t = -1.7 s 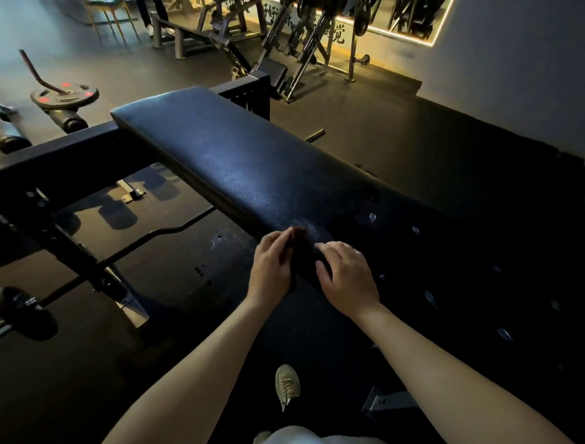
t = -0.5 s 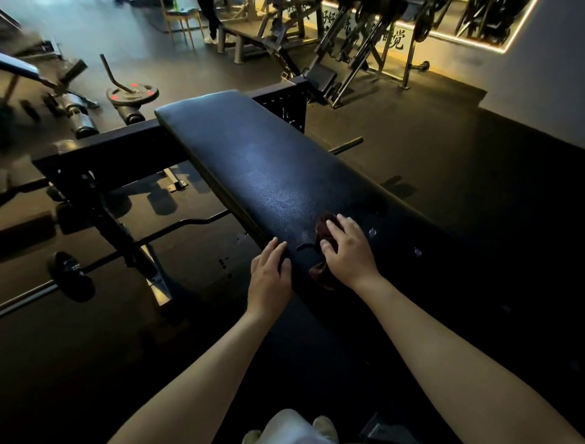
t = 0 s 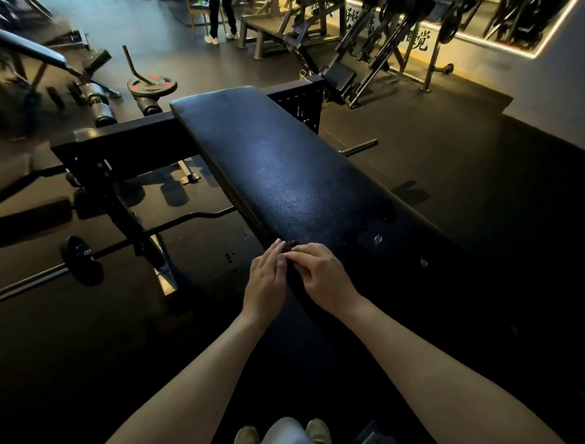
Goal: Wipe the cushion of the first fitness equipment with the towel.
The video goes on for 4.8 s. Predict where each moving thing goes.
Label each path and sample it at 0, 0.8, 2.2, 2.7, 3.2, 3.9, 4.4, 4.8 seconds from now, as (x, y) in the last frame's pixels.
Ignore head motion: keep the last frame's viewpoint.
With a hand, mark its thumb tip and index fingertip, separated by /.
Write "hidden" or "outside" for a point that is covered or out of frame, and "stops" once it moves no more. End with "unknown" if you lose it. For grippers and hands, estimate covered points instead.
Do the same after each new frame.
dark red towel: (292, 249) (304, 231) (287, 243) (282, 240) (287, 237) (335, 242) (338, 230) (362, 230)
left hand: (281, 255)/(284, 242) (277, 254)/(281, 241) (280, 258)/(278, 244) (278, 256)/(276, 241) (280, 250)/(281, 238) (304, 248)/(301, 236) (328, 235)/(329, 222) (341, 235)/(339, 225)
right hand: (295, 263)/(286, 254) (303, 235)/(305, 215) (296, 254)/(286, 241) (290, 253)/(280, 240) (294, 258)/(286, 245) (341, 239)/(344, 223) (333, 246)/(334, 229) (367, 235)/(370, 220)

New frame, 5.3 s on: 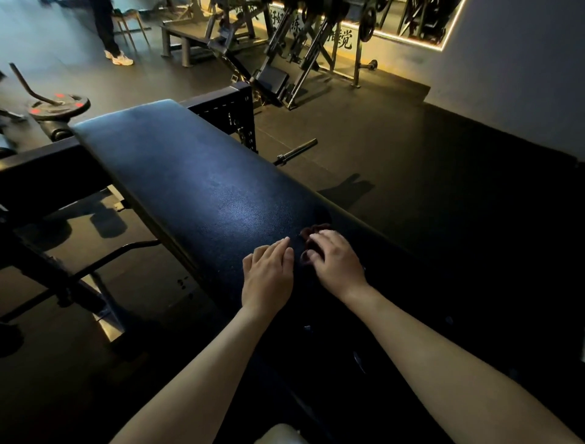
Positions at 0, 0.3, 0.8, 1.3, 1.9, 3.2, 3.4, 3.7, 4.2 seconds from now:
dark red towel: (312, 238) (310, 240) (309, 240) (303, 244) (303, 240) (304, 241) (334, 223) (305, 241) (311, 235)
left hand: (288, 249)/(285, 237) (289, 252)/(287, 238) (293, 256)/(289, 242) (291, 255)/(289, 241) (297, 252)/(294, 237) (294, 250)/(295, 237) (297, 254)/(294, 241) (299, 255)/(296, 241) (307, 250)/(303, 239)
right hand: (313, 252)/(314, 238) (322, 253)/(315, 240) (318, 252)/(312, 238) (311, 259)/(305, 243) (301, 257)/(305, 239) (299, 269)/(295, 252) (330, 243)/(332, 230) (304, 262)/(302, 248) (312, 260)/(309, 245)

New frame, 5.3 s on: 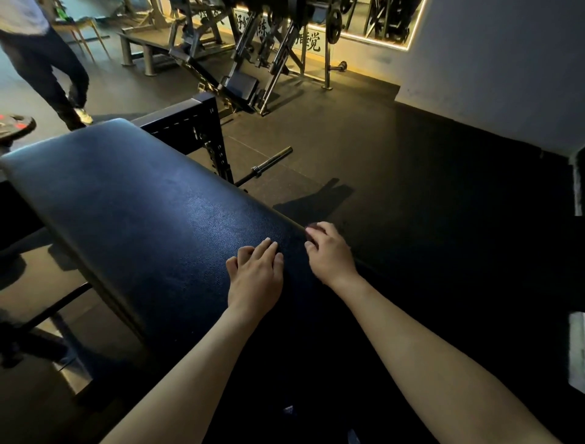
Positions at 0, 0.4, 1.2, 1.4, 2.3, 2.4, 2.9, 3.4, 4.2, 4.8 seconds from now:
dark red towel: (314, 228) (299, 217) (273, 260) (285, 263) (241, 286) (212, 308) (193, 315) (160, 343) (189, 360) (214, 387)
left hand: (278, 254)/(274, 240) (275, 244)/(272, 233) (269, 278)/(266, 261) (261, 298)/(258, 279) (193, 354)/(188, 327) (187, 362)/(181, 333) (172, 375)/(161, 344) (157, 356)/(155, 323) (184, 384)/(189, 355) (210, 411)/(213, 384)
right hand: (309, 241)/(310, 228) (294, 227)/(295, 215) (278, 286)/(271, 268) (289, 283)/(285, 263) (244, 307)/(241, 284) (218, 329)/(209, 308) (195, 339)/(189, 315) (185, 362)/(180, 340) (207, 402)/(208, 368) (232, 432)/(229, 404)

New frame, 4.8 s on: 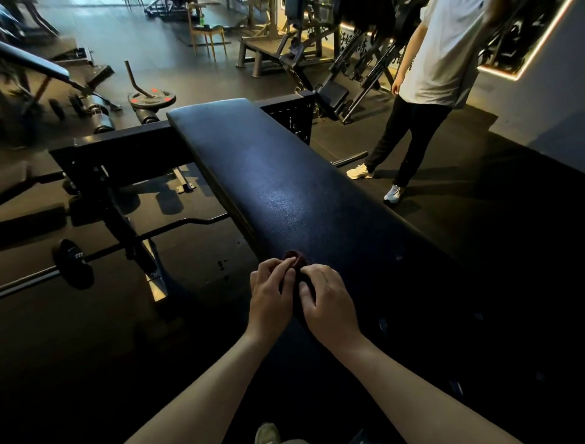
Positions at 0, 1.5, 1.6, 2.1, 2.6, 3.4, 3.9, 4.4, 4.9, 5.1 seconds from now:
dark red towel: (295, 260) (317, 294) (321, 301) (321, 296) (319, 291) (388, 288) (323, 283) (305, 272) (300, 268) (340, 248)
left hand: (290, 271)/(294, 260) (316, 309)/(317, 292) (324, 322)/(323, 303) (323, 313)/(323, 295) (314, 305)/(313, 286) (338, 309)/(334, 291) (313, 297)/(310, 280) (297, 290)/(296, 275) (290, 286)/(291, 271) (296, 290)/(293, 274)
right hand: (303, 284)/(303, 272) (337, 323)/(333, 302) (339, 329)/(333, 306) (344, 327)/(339, 304) (344, 327)/(341, 301) (383, 302)/(392, 278) (329, 307)/(325, 285) (310, 298)/(306, 280) (304, 293)/(299, 275) (335, 266)/(337, 247)

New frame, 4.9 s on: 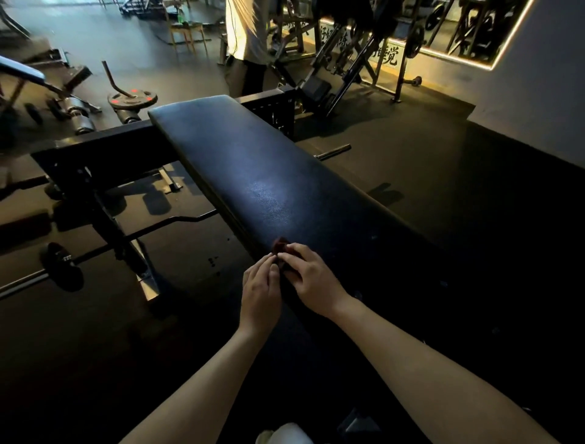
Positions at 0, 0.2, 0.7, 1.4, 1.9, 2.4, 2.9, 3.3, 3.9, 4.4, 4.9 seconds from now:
dark red towel: (281, 249) (318, 230) (343, 235) (323, 243) (338, 243) (356, 239) (360, 233) (367, 230) (369, 228) (373, 222) (396, 210)
left hand: (272, 266)/(273, 253) (278, 269)/(275, 256) (297, 273)/(292, 261) (315, 259)/(310, 248) (327, 252)/(324, 241) (347, 246)/(343, 234) (351, 245)/(345, 234) (358, 245)/(349, 234) (364, 241)/(358, 231) (360, 241)/(356, 230) (363, 224)/(359, 216)
right hand: (285, 272)/(280, 256) (313, 246)/(315, 229) (342, 256)/(341, 240) (319, 267)/(315, 243) (331, 264)/(329, 252) (354, 259)/(350, 247) (363, 253)/(357, 244) (366, 251)/(361, 241) (377, 243)/(372, 237) (376, 239)/(372, 231) (392, 222)/(393, 211)

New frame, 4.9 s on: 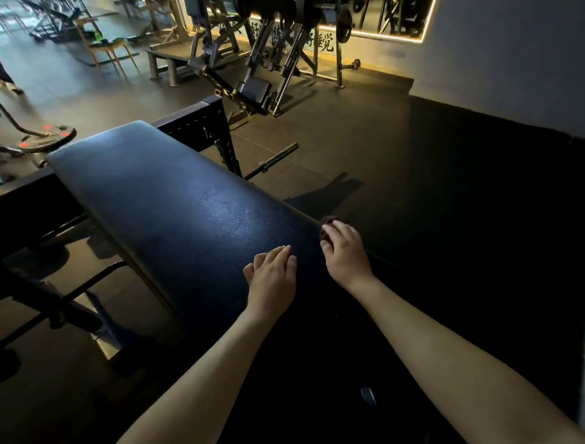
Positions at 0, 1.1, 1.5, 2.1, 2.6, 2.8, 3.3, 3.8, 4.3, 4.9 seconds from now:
dark red towel: (326, 228) (327, 243) (335, 247) (319, 255) (289, 259) (263, 273) (250, 264) (259, 260) (265, 273) (244, 285)
left hand: (291, 255)/(288, 244) (298, 277)/(296, 262) (291, 294)/(287, 278) (276, 299)/(270, 284) (253, 300)/(248, 284) (251, 294)/(247, 280) (240, 291)/(237, 276) (230, 312)/(225, 291) (216, 351)/(199, 327) (203, 358)/(195, 332)
right hand: (324, 243)/(325, 229) (327, 265)/(323, 249) (336, 265)/(334, 248) (317, 275)/(317, 257) (287, 278)/(286, 259) (271, 296)/(262, 285) (254, 285)/(249, 277) (260, 282)/(255, 266) (265, 294)/(265, 272) (245, 307)/(242, 287)

